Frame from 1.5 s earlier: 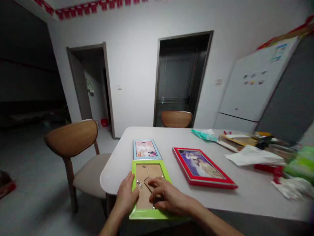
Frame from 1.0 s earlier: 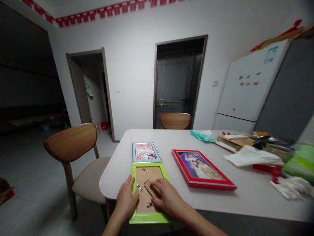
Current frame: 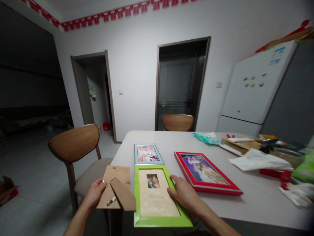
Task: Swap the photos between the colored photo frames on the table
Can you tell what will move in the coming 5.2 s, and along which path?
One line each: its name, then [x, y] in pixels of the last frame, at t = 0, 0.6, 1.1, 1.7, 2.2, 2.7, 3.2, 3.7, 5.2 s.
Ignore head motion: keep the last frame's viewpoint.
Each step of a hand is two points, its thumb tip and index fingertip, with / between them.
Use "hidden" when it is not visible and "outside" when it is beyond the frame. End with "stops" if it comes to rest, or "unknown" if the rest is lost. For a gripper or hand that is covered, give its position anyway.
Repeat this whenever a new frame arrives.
green photo frame: [158, 193] [165, 189] [165, 190] [164, 193] stops
larger brown backing board with stand: [116, 187] [118, 188] [118, 188] [118, 188] [118, 188] [118, 188] [118, 188] [118, 188] [125, 183]
photo of girl in yellow dress with beige backing paper: [157, 191] [162, 185] [140, 187] [139, 190] [140, 190] [137, 186] [138, 173] [166, 189] [165, 189]
left hand: [109, 182]/[110, 181] [147, 190]/[143, 174] [136, 187]/[133, 172] [120, 203]/[119, 191] [132, 215]/[142, 195] [135, 206]/[140, 189] [130, 177]/[132, 173] [152, 205]/[149, 189] [116, 199]/[118, 191]
right hand: [172, 187]/[170, 176] [176, 177]/[176, 165] [178, 180]/[176, 167] [178, 186]/[174, 182] [163, 189]/[160, 182] [150, 186]/[144, 181] [152, 179]/[149, 179] [172, 177]/[166, 174] [129, 202]/[131, 188]

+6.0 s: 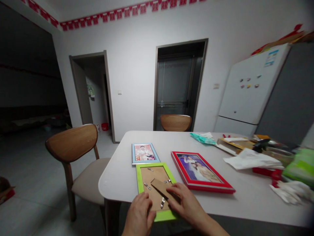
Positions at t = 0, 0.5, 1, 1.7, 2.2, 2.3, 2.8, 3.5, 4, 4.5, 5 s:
green photo frame: [157, 189] [154, 187] [151, 185] [152, 185] [151, 185] [152, 185] [153, 186] [152, 189] [153, 189] [155, 192] [161, 169]
larger brown backing board with stand: [157, 187] [154, 186] [150, 184] [152, 184] [151, 184] [151, 184] [152, 185] [150, 186] [151, 189] [152, 189] [163, 168]
left hand: [152, 211]/[154, 206] [147, 224]/[150, 210] [145, 221]/[147, 207] [145, 220]/[146, 205] [146, 219]/[146, 198] [146, 220]/[146, 196] [146, 220]/[147, 199] [146, 224]/[146, 197] [148, 227]/[146, 197] [160, 234]/[159, 206] [165, 192]/[162, 188]
right hand: [170, 199]/[165, 192] [167, 201]/[162, 193] [158, 207]/[151, 204] [164, 181]/[161, 182] [163, 178]/[161, 182] [163, 178]/[161, 182] [166, 182]/[164, 186] [143, 186]/[143, 193] [147, 168]/[149, 171] [150, 163]/[152, 169] [167, 177]/[160, 176]

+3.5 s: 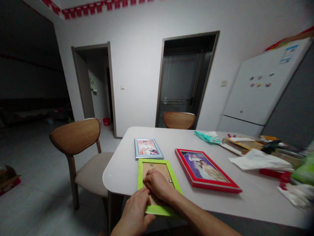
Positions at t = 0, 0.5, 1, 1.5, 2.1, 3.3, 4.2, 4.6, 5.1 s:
green photo frame: [158, 185] [158, 186] [160, 188] [168, 166] [210, 161] [203, 164] stops
larger brown backing board with stand: [158, 183] [157, 185] [158, 186] [165, 166] hidden hidden hidden hidden hidden
photo of girl in yellow dress with beige backing paper: hidden hidden hidden hidden [209, 160] [202, 163] stops
light blue photo frame: [148, 148] [148, 148] [148, 148] [148, 148] [148, 148] [152, 169] [150, 171] [153, 178] [153, 178]
smaller brown backing board with stand: hidden hidden hidden hidden hidden hidden [151, 170] [153, 176] [153, 176]
pink portrait photo with beige backing paper: [148, 147] [148, 147] [148, 147] [148, 147] [148, 147] [152, 168] hidden hidden hidden
left hand: [151, 219]/[152, 193] [153, 222]/[151, 193] [166, 229]/[165, 202] [174, 190]/[170, 186] [202, 175]/[194, 162] [162, 198]/[157, 181] [143, 185]/[133, 172] [145, 199]/[140, 182] [148, 205]/[148, 196]
right hand: [148, 182]/[148, 188] [151, 164]/[153, 167] [155, 160]/[156, 165] [173, 174]/[165, 172] [221, 157]/[215, 150] [174, 171]/[173, 162] [160, 186]/[155, 177] [162, 190]/[155, 185] [152, 190]/[151, 189]

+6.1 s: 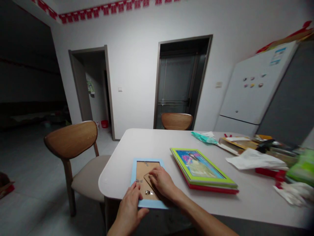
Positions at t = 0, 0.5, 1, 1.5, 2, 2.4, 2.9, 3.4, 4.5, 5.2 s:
light blue photo frame: [150, 182] [150, 182] [150, 182] [152, 182] [154, 182] [154, 182] [157, 182] [155, 176] [159, 183] [159, 183]
smaller brown backing board with stand: [149, 180] [149, 181] [149, 181] [151, 180] [151, 175] [123, 175] [120, 179] [117, 179] stops
pink portrait photo with beige backing paper: hidden hidden hidden hidden hidden [153, 180] [156, 181] [152, 173] [144, 183] [142, 172]
left hand: [144, 210]/[143, 195] [144, 212]/[144, 191] [145, 212]/[146, 200] [146, 211]/[146, 200] [146, 193]/[141, 178] [114, 177]/[113, 171] [109, 186]/[110, 177] [158, 193]/[162, 176] [127, 197]/[126, 188] [138, 188]/[144, 173]
right hand: [152, 175]/[149, 176] [140, 176]/[139, 177] [148, 165]/[147, 165] [153, 181]/[153, 176] [158, 181]/[155, 173] [155, 173]/[153, 167] [170, 177]/[169, 166] [166, 169]/[166, 155] [158, 186]/[156, 180] [151, 175]/[147, 166]

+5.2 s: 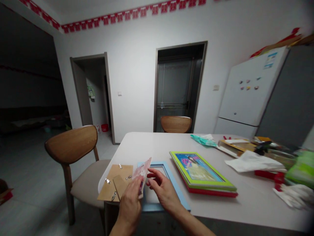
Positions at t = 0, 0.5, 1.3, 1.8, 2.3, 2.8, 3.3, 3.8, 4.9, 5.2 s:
pink portrait photo with beige backing paper: [141, 176] [150, 178] [157, 181] [156, 181] [155, 181] [153, 179] [152, 178] [153, 186] [156, 186] [158, 189]
left hand: [138, 192]/[144, 178] [142, 183]/[141, 177] [151, 214]/[155, 196] [151, 216]/[155, 193] [147, 216]/[155, 201] [149, 216]/[155, 198] [148, 215]/[155, 205] [150, 209]/[153, 201] [150, 202]/[151, 192] [159, 209]/[157, 203]
right hand: [150, 179]/[147, 170] [162, 173]/[161, 165] [167, 172]/[162, 169] [162, 180]/[159, 174] [156, 195]/[155, 182] [160, 184]/[160, 182] [161, 204]/[158, 185] [160, 185]/[160, 180] [171, 201]/[164, 184] [161, 194]/[157, 189]

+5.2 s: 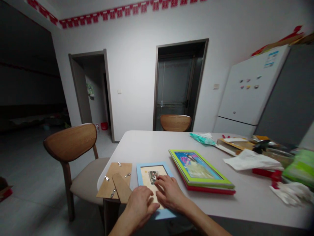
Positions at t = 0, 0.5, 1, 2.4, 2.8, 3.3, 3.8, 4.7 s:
light blue photo frame: [156, 189] [158, 188] [158, 188] [150, 187] [148, 189] [148, 184] stops
smaller brown backing board with stand: [116, 181] [117, 181] [135, 179] [149, 185] [148, 188] [148, 182] stops
left hand: [157, 205]/[155, 200] [105, 200]/[107, 186] [131, 197]/[129, 183] [147, 222]/[150, 209] [147, 222]/[150, 204] [147, 215]/[149, 202] [148, 213]/[147, 201] [145, 211]/[145, 191]
right hand: [159, 191]/[155, 186] [119, 200]/[123, 188] [151, 190]/[144, 179] [161, 199]/[156, 189] [156, 198]/[156, 195] [158, 195]/[156, 193] [162, 178]/[158, 178] [156, 207]/[150, 204]

